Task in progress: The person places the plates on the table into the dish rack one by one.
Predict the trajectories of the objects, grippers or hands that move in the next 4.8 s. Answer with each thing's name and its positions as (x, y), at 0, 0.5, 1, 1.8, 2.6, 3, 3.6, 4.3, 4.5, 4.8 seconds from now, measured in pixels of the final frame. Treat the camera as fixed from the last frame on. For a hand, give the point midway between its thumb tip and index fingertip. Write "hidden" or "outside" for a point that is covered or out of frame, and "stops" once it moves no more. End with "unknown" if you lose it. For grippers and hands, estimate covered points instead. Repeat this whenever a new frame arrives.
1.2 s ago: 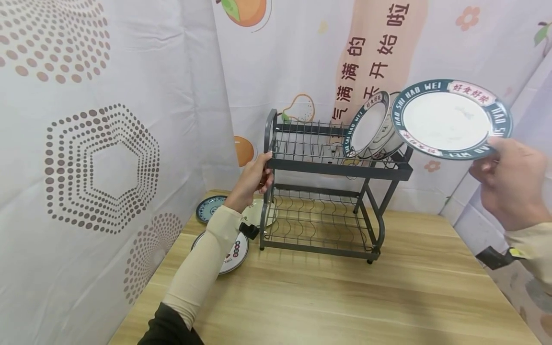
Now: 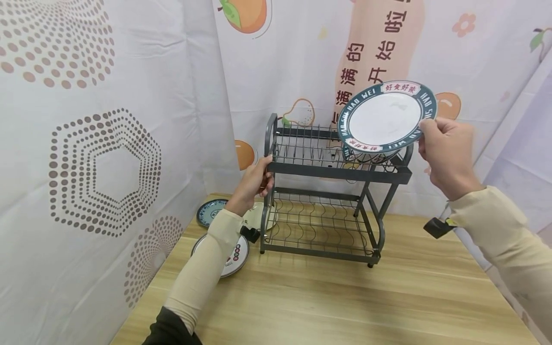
white plate with teal lettered rim: (386, 118) (371, 116) (363, 117) (353, 122) (350, 128) stops
right hand: (423, 130) (408, 126) (394, 124) (373, 126) (369, 134) (367, 136) (403, 149) (413, 176) stops

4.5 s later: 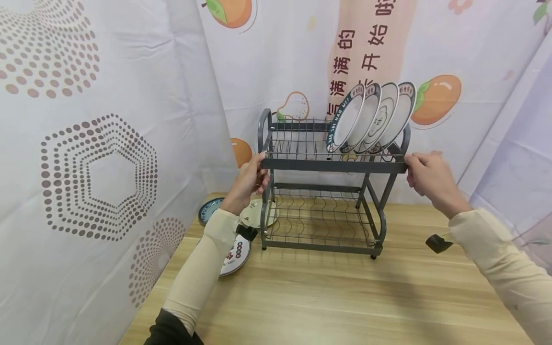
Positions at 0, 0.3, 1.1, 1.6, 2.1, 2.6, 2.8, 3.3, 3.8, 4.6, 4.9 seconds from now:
white plate with red characters: (226, 254) (226, 254) (226, 254) (226, 254) (224, 251) (224, 250) (229, 249) (228, 249) (221, 239) (223, 233) (224, 231)
left hand: (260, 164) (254, 167) (202, 233) (188, 257) (193, 259) (194, 261) (198, 260) (199, 254) (190, 250) (190, 242) (191, 241)

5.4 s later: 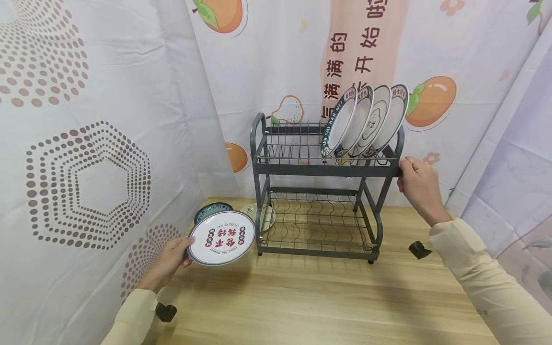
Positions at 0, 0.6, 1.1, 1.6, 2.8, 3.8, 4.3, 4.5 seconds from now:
white plate with red characters: (221, 239) (232, 238) (239, 239) (250, 240) (276, 248) (288, 249) (294, 249) (298, 250)
left hand: (191, 245) (202, 244) (210, 242) (220, 243) (246, 247) (257, 246) (263, 246) (266, 247)
right hand: (404, 168) (404, 168) (403, 168) (403, 168) (403, 171) (366, 219) (336, 251) (336, 258)

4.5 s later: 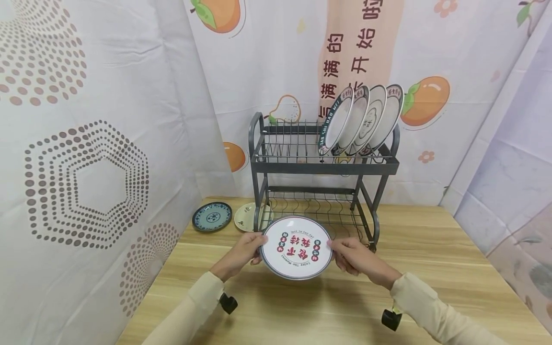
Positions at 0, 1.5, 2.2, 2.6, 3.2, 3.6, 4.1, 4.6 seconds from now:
white plate with red characters: (296, 248) (312, 244) (316, 234) (320, 221) (324, 204) (326, 189) (328, 167) (333, 147)
left hand: (265, 245) (245, 177) (251, 168) stops
right hand: (333, 255) (341, 246) (348, 234) (354, 220) (358, 199) (362, 185) (363, 163) (368, 142)

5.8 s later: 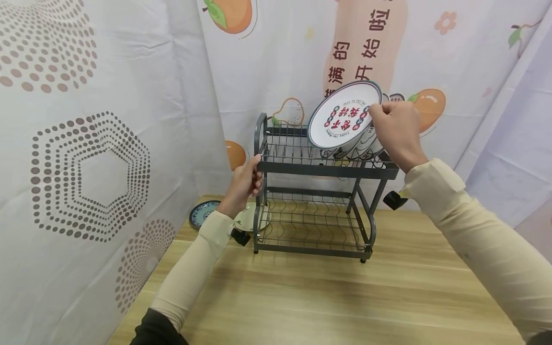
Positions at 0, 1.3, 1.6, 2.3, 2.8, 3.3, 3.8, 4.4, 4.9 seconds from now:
white plate with red characters: (345, 115) (327, 122) stops
right hand: (378, 118) (344, 116) (341, 118) (339, 125) (343, 131) (358, 146) (384, 159) (397, 170) (399, 176)

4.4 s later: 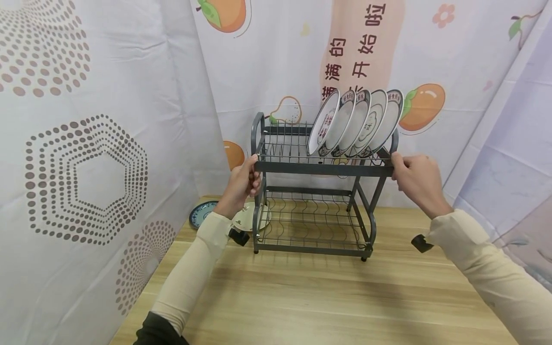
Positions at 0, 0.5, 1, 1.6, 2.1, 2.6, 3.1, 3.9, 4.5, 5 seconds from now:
left hand: (253, 167) (253, 167) (246, 171) (217, 193) (203, 205) (194, 222) (191, 229) (194, 232) (189, 228) (187, 225)

